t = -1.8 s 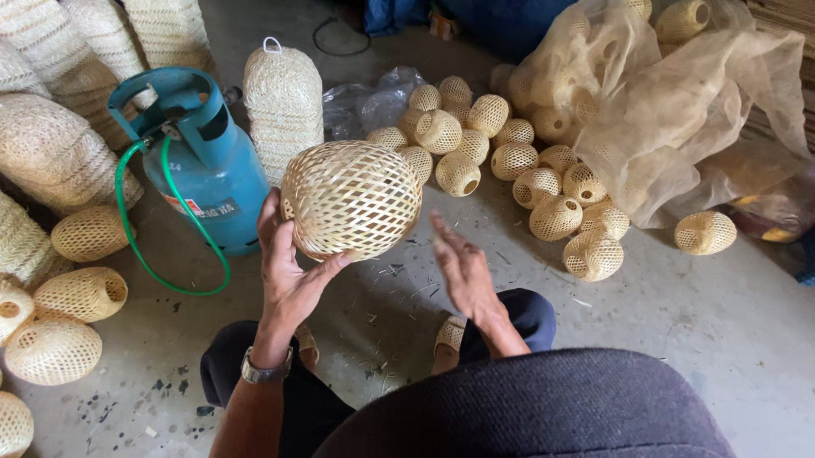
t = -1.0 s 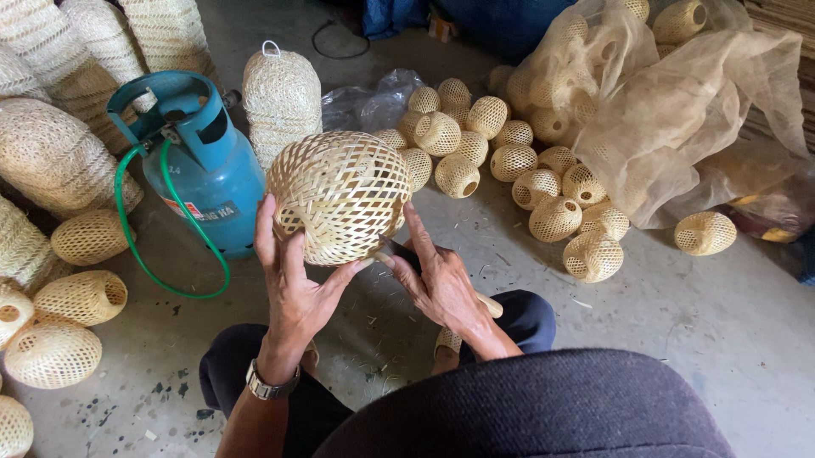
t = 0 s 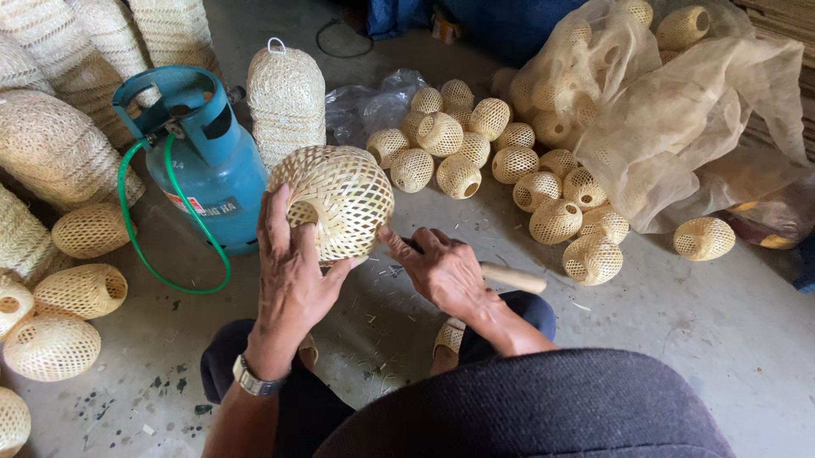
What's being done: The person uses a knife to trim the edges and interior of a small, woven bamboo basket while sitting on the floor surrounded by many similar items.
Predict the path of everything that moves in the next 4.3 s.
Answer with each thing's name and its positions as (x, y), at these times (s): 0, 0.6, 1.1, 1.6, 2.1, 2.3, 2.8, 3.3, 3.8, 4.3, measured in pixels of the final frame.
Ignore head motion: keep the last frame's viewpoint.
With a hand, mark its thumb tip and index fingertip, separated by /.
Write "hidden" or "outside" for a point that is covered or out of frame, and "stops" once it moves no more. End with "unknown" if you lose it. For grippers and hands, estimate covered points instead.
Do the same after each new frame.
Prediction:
woven bamboo basket: (331, 204) (363, 205) (345, 198) (345, 198) (336, 202) (342, 204) (337, 200) (333, 200) (336, 202) (344, 202)
knife with wooden handle: (469, 266) (439, 267) (454, 274) (458, 273) (434, 291) (442, 286) (452, 278) (450, 278) (427, 292) (452, 279)
left hand: (355, 261)/(312, 228) (374, 261)/(331, 212) (368, 254)/(323, 214) (374, 256)/(326, 225) (362, 249)/(321, 225) (364, 258)/(319, 222) (367, 255)/(320, 224) (366, 255)/(319, 223) (357, 256)/(316, 226) (365, 257)/(316, 226)
right hand: (404, 259)/(384, 226) (400, 249)/(395, 222) (399, 261)/(417, 203) (395, 259)/(402, 207) (384, 275)/(369, 240) (397, 265)/(389, 226) (396, 259)/(415, 202) (389, 262)/(388, 213) (378, 281)/(366, 243) (392, 263)/(410, 205)

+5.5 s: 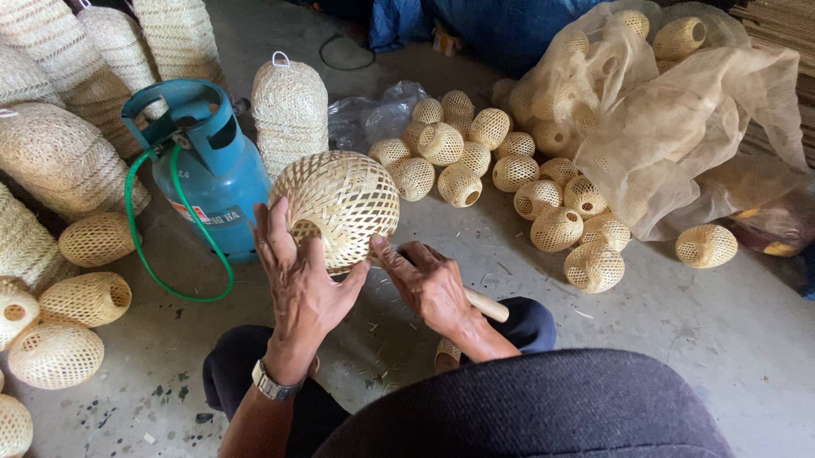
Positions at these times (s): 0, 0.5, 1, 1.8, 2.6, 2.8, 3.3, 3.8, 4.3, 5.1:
woven bamboo basket: (334, 210) (343, 229) (337, 201) (346, 195) (316, 184) (300, 175) (298, 171) (295, 174) (290, 180) (360, 208)
knife with wooden handle: (444, 284) (462, 254) (438, 271) (424, 279) (408, 282) (404, 300) (397, 301) (389, 305) (409, 285) (451, 266)
left hand: (362, 261)/(318, 244) (359, 270)/(320, 230) (363, 242)/(317, 215) (374, 249)/(329, 231) (368, 240)/(318, 238) (360, 231)/(320, 238) (352, 230)/(329, 244) (352, 229)/(332, 248) (354, 229)/(316, 235) (355, 276)/(309, 212)
right hand: (388, 271)/(376, 236) (407, 253)/(372, 239) (380, 249)/(364, 229) (384, 262)/(395, 211) (386, 260)/(385, 217) (390, 250)/(385, 215) (390, 239)/(376, 213) (385, 238)/(373, 213) (384, 233)/(383, 213) (411, 247)/(436, 195)

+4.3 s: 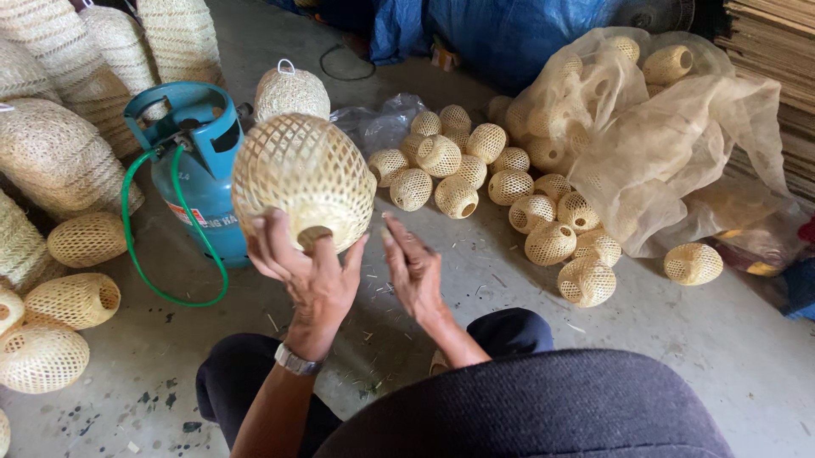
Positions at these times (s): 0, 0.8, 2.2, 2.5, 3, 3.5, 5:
woven bamboo basket: (303, 183) (368, 213) (352, 208) stops
knife with wooden handle: (411, 290) (454, 273) (474, 281) (477, 281) (475, 281) stops
left hand: (363, 233)/(326, 237) (363, 278)/(320, 214) (353, 267)/(318, 212) (353, 268)/(322, 218) (351, 266)/(323, 223) (346, 265)/(318, 220) (362, 264)/(328, 222)
right hand: (389, 239)/(388, 219) (416, 253)/(441, 203) (414, 267)/(433, 206) (416, 267)/(434, 206) (415, 267)/(430, 206) (415, 271)/(429, 212) (408, 278)/(398, 256)

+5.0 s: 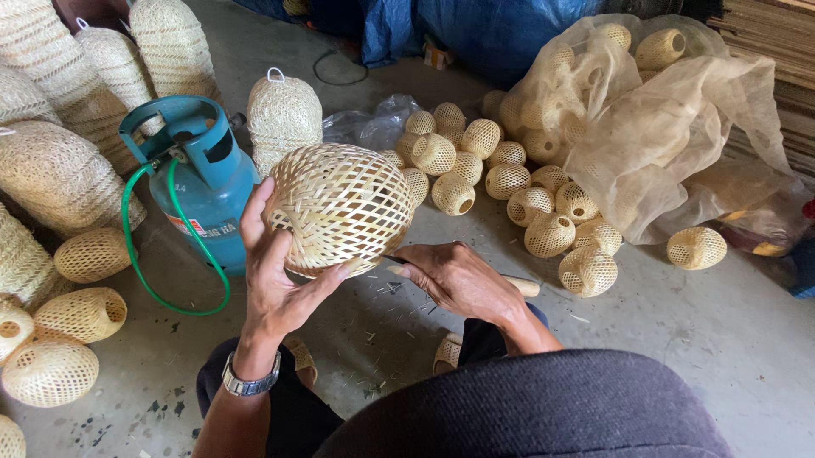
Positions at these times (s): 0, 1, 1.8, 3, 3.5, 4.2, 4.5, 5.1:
knife with wooden handle: (461, 274) (463, 275) (461, 283) (447, 288) (447, 285) (441, 284) stops
left hand: (351, 263)/(315, 224) (346, 262)/(318, 221) (350, 258)/(319, 216) (349, 256)/(310, 241) (347, 253)/(312, 235) (334, 240)/(307, 233) (339, 242)/(314, 235) (340, 241)/(315, 234)
right hand: (399, 275)/(388, 254) (409, 277)/(402, 256) (399, 271)/(402, 251) (384, 278)/(397, 219) (383, 276)/(371, 242) (388, 273)/(386, 235) (377, 276)/(382, 220) (371, 277)/(362, 242)

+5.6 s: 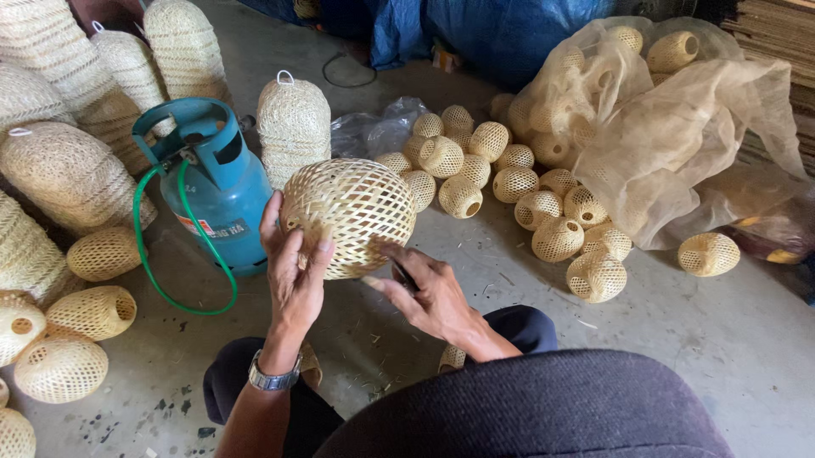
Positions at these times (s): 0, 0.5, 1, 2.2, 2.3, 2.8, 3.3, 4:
woven bamboo basket: (348, 219) (347, 217) (341, 223) (336, 213) (335, 213) (333, 214) (330, 214) (343, 223)
knife with wooden handle: (422, 294) (401, 297) (471, 289) (464, 279) (463, 279) (464, 281) (459, 283) (450, 282)
left hand: (328, 241)/(320, 226) (336, 251)/(323, 241) (313, 257)/(296, 223) (334, 263)/(305, 234) (334, 265)/(307, 235) (336, 266)/(304, 238) (339, 266)/(295, 265) (325, 260)/(305, 218)
right hand: (380, 285)/(381, 247) (353, 293)/(354, 262) (423, 266)/(425, 228) (401, 275)/(411, 212) (401, 275)/(411, 212) (400, 278)/(411, 212) (391, 271)/(389, 222) (414, 258)/(406, 232)

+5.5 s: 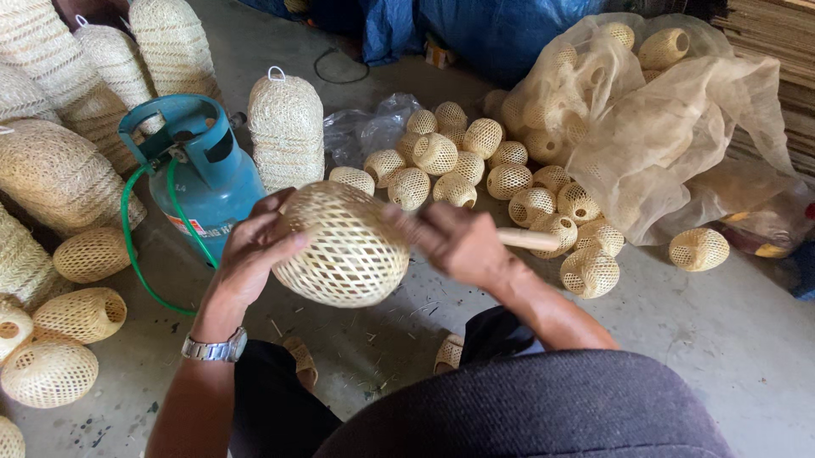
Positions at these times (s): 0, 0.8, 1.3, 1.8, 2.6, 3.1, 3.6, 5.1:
woven bamboo basket: (339, 244) (337, 212) (334, 213) (331, 221) (341, 231) (341, 232) (353, 213) (372, 214)
knife with wooden handle: (478, 233) (452, 275) (426, 282) (452, 298) (442, 302) (464, 289) (448, 278) (452, 267)
left hand: (304, 238)/(312, 217) (298, 244)/(287, 212) (327, 264)/(294, 222) (325, 269)/(299, 253) (294, 268)/(287, 277) (282, 271)/(283, 252) (320, 257)/(296, 205) (340, 263)/(313, 208)
right hand: (419, 218)/(394, 204) (424, 263)/(417, 217) (392, 263)/(397, 216) (429, 244)/(426, 213) (391, 286)/(385, 251) (422, 249)/(429, 216) (410, 263)/(406, 230) (421, 260)/(423, 237)

